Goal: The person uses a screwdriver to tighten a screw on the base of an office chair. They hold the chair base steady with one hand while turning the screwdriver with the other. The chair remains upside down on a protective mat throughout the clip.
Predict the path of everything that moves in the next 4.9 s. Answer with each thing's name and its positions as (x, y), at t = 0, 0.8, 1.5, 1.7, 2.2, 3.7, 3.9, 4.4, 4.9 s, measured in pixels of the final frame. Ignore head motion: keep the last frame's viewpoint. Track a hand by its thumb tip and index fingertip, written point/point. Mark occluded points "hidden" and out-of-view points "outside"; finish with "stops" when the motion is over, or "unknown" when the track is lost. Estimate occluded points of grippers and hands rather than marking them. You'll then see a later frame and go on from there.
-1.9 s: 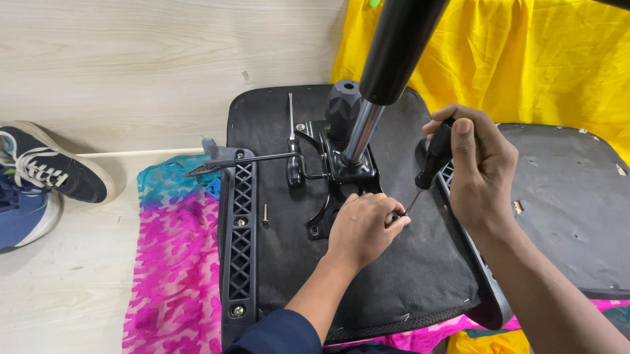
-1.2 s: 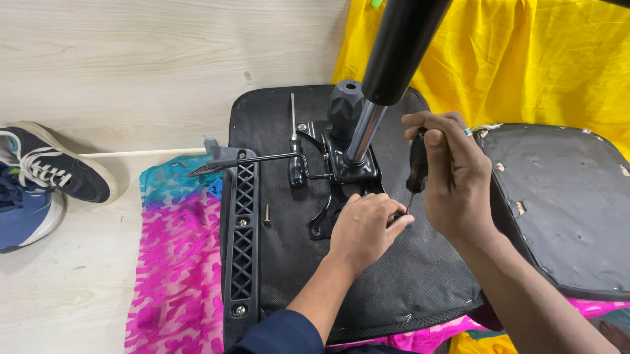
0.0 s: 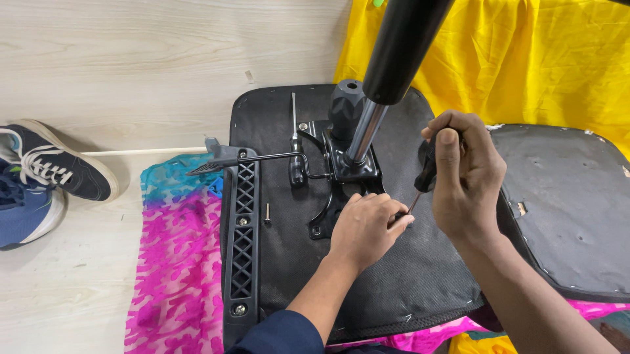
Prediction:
black-handled screwdriver: (426, 174) (426, 173) (413, 175) (405, 179) (408, 178) (405, 180) (403, 174) (411, 173) (409, 175)
right hand: (447, 129)/(431, 129) (448, 130)/(437, 123) (416, 135)/(411, 121) (409, 143)/(399, 137) (419, 133)/(404, 139) (403, 134)/(399, 137) (410, 131)/(395, 137) (422, 132)/(407, 137) (420, 131)/(403, 137)

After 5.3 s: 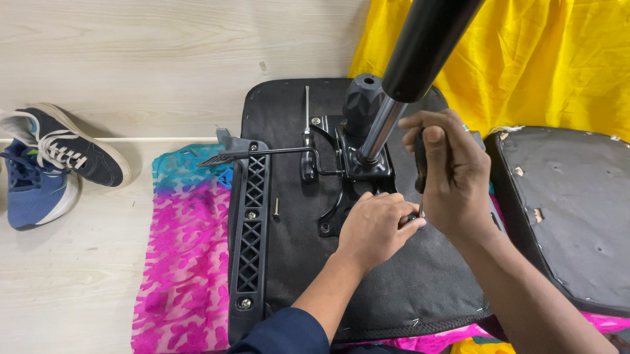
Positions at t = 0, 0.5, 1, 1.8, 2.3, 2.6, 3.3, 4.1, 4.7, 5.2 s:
black-handled screwdriver: (420, 175) (415, 177) (423, 176) (424, 176) (412, 181) (418, 174) (421, 174) (425, 175) (455, 197) (442, 215)
left hand: (423, 225)/(415, 215) (419, 224)/(402, 227) (424, 225)/(415, 214) (424, 225)/(414, 219) (417, 223)/(401, 225) (419, 224)/(412, 218) (419, 216)/(418, 212) (426, 229)/(418, 217) (427, 235)/(409, 219) (418, 226)/(409, 219)
right hand: (429, 134)/(409, 136) (415, 130)/(402, 139) (441, 125)/(419, 141) (450, 118)/(431, 135) (417, 130)/(412, 141) (445, 122)/(409, 143) (448, 121)/(423, 140) (446, 131)/(417, 151) (450, 133)/(447, 126) (411, 168)/(418, 151)

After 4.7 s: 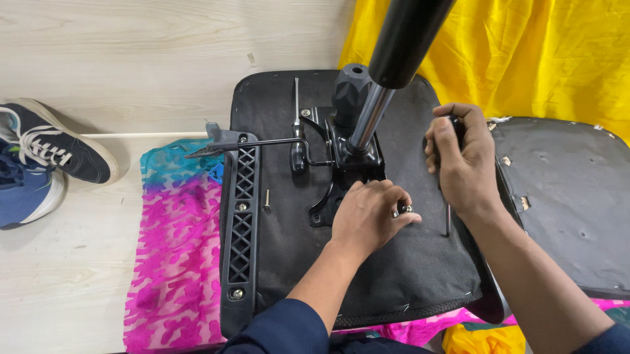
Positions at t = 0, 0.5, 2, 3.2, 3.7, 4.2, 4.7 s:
black-handled screwdriver: (445, 182) (433, 202) stops
right hand: (439, 119)/(436, 113) (402, 157)/(408, 140) stops

